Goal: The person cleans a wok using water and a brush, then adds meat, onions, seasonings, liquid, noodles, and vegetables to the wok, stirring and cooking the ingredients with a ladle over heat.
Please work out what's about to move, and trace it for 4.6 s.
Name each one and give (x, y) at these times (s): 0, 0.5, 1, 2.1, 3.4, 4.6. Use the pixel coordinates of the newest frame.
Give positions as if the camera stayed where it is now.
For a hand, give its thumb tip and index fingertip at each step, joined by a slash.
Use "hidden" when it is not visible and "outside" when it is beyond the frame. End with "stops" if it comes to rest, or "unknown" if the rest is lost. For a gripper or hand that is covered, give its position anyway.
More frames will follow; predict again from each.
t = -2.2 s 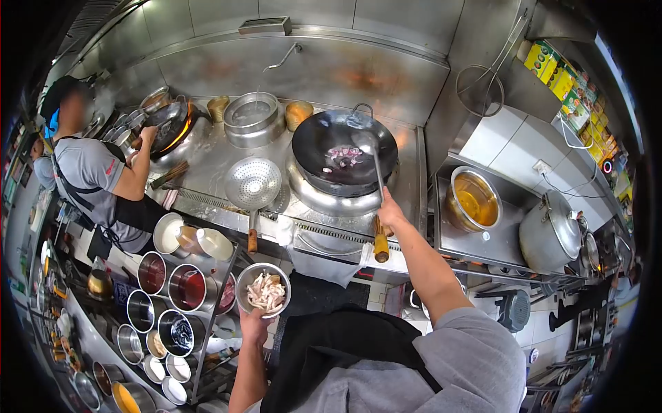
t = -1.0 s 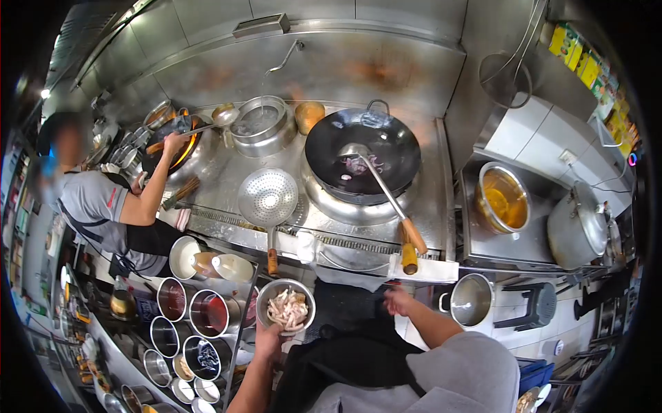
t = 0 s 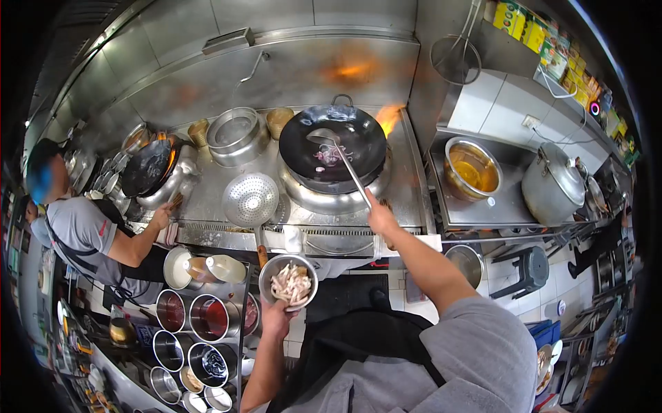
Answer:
long steel ladle with wooden handle: (350, 168) (350, 174) (375, 162) (347, 177) (381, 155) (367, 163)
small steel bowl: (288, 283) (271, 302) (276, 299) (274, 296) (327, 135) (283, 180)
left hand: (286, 302)/(273, 283) (273, 323)/(263, 306) (279, 319)/(265, 301) (276, 315)/(264, 298) (319, 146)/(313, 120) (290, 194)/(272, 191)
right hand: (372, 216)/(370, 188) (381, 225)/(375, 197) (394, 193)/(388, 169) (373, 216)/(365, 190) (414, 193)/(408, 169) (410, 188)/(401, 167)

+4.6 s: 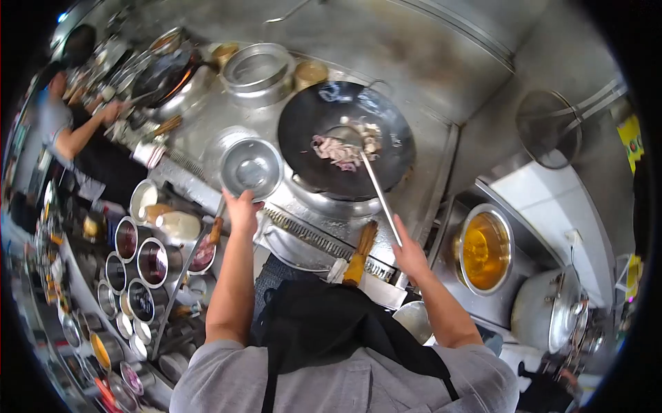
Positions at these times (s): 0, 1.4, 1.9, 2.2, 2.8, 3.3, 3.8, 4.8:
long steel ladle with wooden handle: (372, 179) (142, 270) (334, 195) (387, 199) (407, 304) (386, 366) (391, 361) (400, 366)
small steel bowl: (251, 169) (174, 285) (213, 219) (268, 192) (280, 228) (303, 243) (310, 301) (280, 225)
left hand: (251, 191)/(235, 177) (174, 302)/(167, 296) (201, 236)/(201, 231) (246, 204)/(248, 201) (255, 227)/(257, 228) (276, 242)/(279, 238) (283, 307)/(283, 305) (253, 229)/(257, 228)
right hand: (396, 247)/(400, 216) (176, 306)/(173, 278) (362, 288)/(369, 238) (368, 258)/(387, 227) (357, 357)/(382, 348) (359, 375)/(380, 374) (381, 370)/(387, 363) (395, 396)/(404, 382)

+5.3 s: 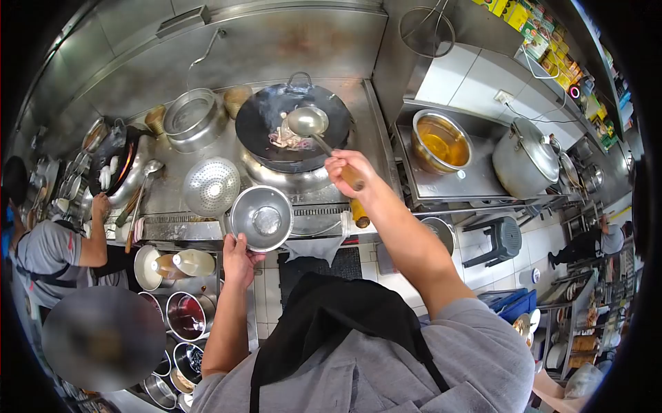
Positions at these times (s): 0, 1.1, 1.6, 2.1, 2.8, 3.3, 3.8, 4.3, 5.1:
long steel ladle with wooden handle: (325, 146) (440, 274) (462, 272) (459, 245) (337, 148) (327, 130) (363, 128) (235, 260) (171, 363)
small steel bowl: (261, 218) (419, 260) (375, 259) (334, 217) (274, 214) (288, 213) (232, 338) outside outside
left hand: (241, 232)/(245, 233) (401, 265)/(400, 266) (356, 265)/(356, 268) (311, 222)/(311, 224) (257, 229)/(259, 233) (279, 233)/(282, 235) (235, 364)/(241, 365) outside outside
right hand: (335, 152)/(330, 154) (435, 291)/(444, 275) (456, 295)/(462, 284) (454, 284)/(462, 269) (345, 175)/(346, 151) (348, 150)/(337, 131) (373, 149)/(366, 132) (316, 263)/(293, 261) (214, 363)/(203, 357)

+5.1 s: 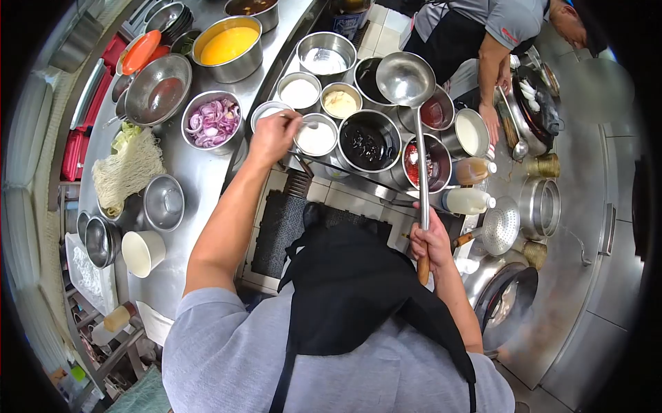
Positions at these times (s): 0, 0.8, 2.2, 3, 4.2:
long steel ladle with wooden handle: (420, 150) (422, 142) (404, 176) (410, 171) (412, 175)
small metal seasoning spoon: (301, 124) (291, 132) (280, 105) (282, 92) (319, 94)
left hand: (301, 120)/(297, 120) (282, 128)/(286, 133) (275, 101)/(276, 107) (275, 89)/(278, 90) (322, 90)/(322, 93)
right hand: (418, 232)/(415, 205) (426, 221)/(422, 193) (433, 266)/(430, 227) (431, 264)/(434, 223) (431, 266)/(433, 229)

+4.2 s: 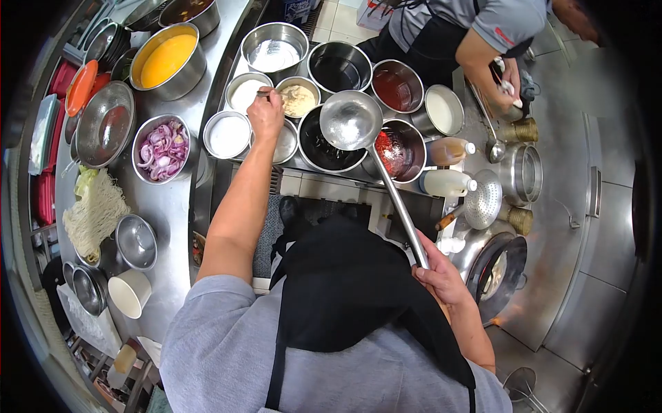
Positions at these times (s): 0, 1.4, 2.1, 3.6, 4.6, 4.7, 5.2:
long steel ladle with wooden handle: (385, 178) (380, 182) (380, 190) (483, 278) (492, 307) stops
small metal seasoning spoon: (271, 95) (241, 132) (221, 159) stops
left hand: (273, 92)/(274, 94) (260, 110)/(261, 104) (196, 160)/(200, 151) (267, 252)/(268, 245) (349, 234)/(353, 228) (358, 231)/(360, 228) (499, 303)/(500, 302)
right hand: (414, 276)/(413, 233) (414, 272)/(412, 229) (409, 270)/(411, 226) (468, 337)/(469, 303) (468, 311)/(485, 312) (466, 317)/(482, 315) (470, 318)/(486, 318)

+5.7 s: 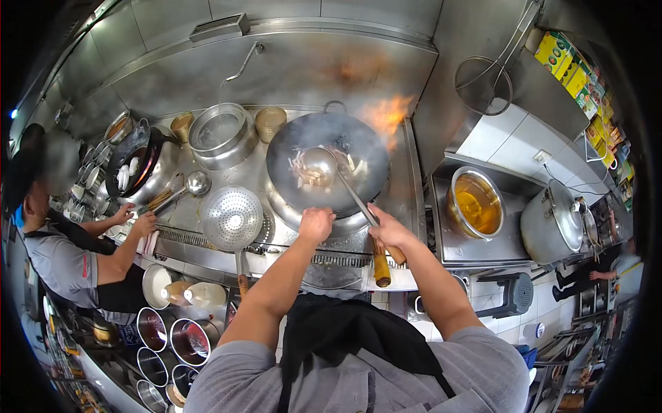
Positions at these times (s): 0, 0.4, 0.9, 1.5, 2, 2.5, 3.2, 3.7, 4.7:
long steel ladle with wooden handle: (351, 193) (348, 168) (376, 209) (345, 188) (202, 388) (165, 395) (152, 405) (159, 373) (350, 194)
left hand: (334, 216)/(329, 217) (335, 223)/(335, 217) (334, 230)/(331, 211) (290, 292)/(283, 276) (273, 400)/(268, 394) outside outside (273, 399)/(274, 395) (215, 288)/(191, 298)
right hand: (371, 234)/(371, 208) (362, 203)/(361, 176) (414, 246)/(405, 220) (384, 259)/(382, 234) (220, 395)/(207, 383) (194, 401)/(175, 387) outside/(165, 396) (219, 396)/(200, 370) (374, 236)/(371, 211)

